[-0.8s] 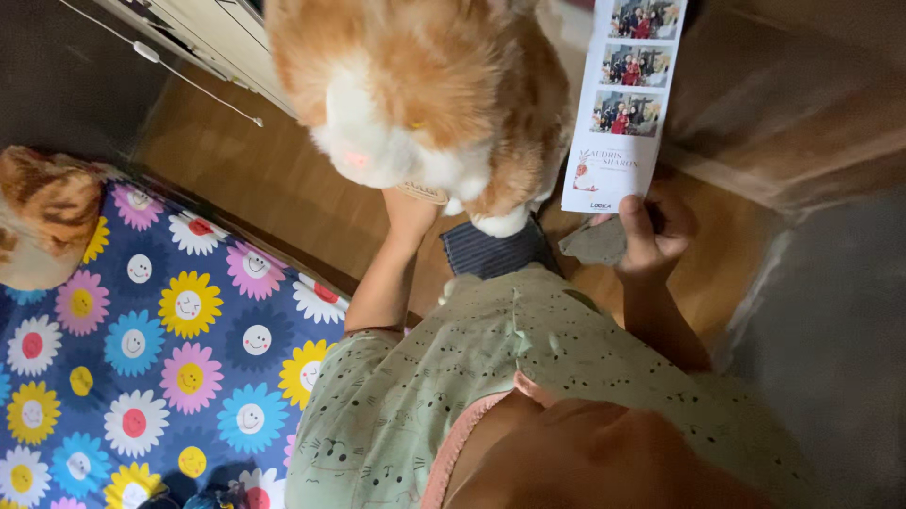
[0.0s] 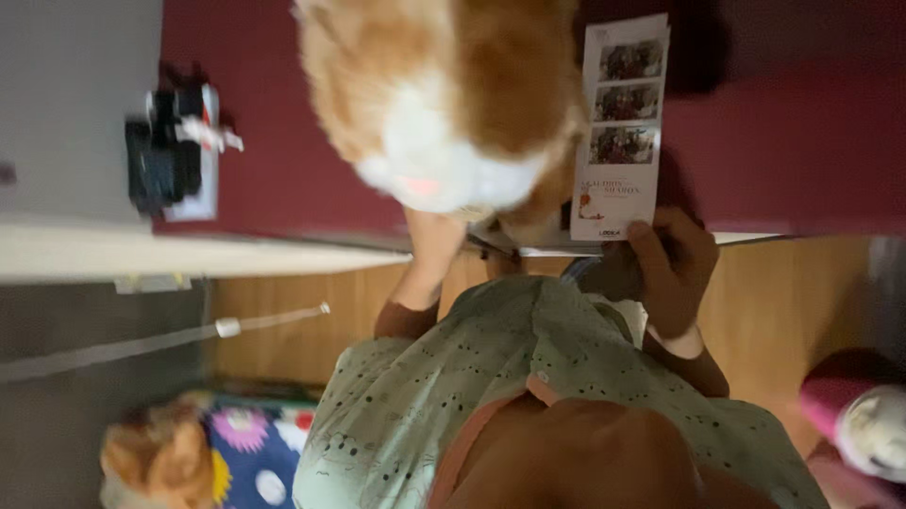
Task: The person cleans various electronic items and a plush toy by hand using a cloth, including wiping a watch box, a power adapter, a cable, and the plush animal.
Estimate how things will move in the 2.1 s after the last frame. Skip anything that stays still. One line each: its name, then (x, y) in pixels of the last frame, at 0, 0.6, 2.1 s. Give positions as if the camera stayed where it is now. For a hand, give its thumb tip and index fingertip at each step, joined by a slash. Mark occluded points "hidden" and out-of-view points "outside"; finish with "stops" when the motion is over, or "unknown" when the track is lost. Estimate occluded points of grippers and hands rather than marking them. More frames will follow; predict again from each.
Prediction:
orange and white plush cat: (442, 102) outside hidden
white photo booth strip: (620, 130) outside hidden
gray cleaning cloth: (613, 273) (723, 219) (824, 284)
left hand: (465, 199)/(459, 177) (562, 141)/(577, 66) (842, 289)/outside
right hand: (640, 224)/(631, 231) (825, 188)/(775, 191) (832, 300)/(868, 292)

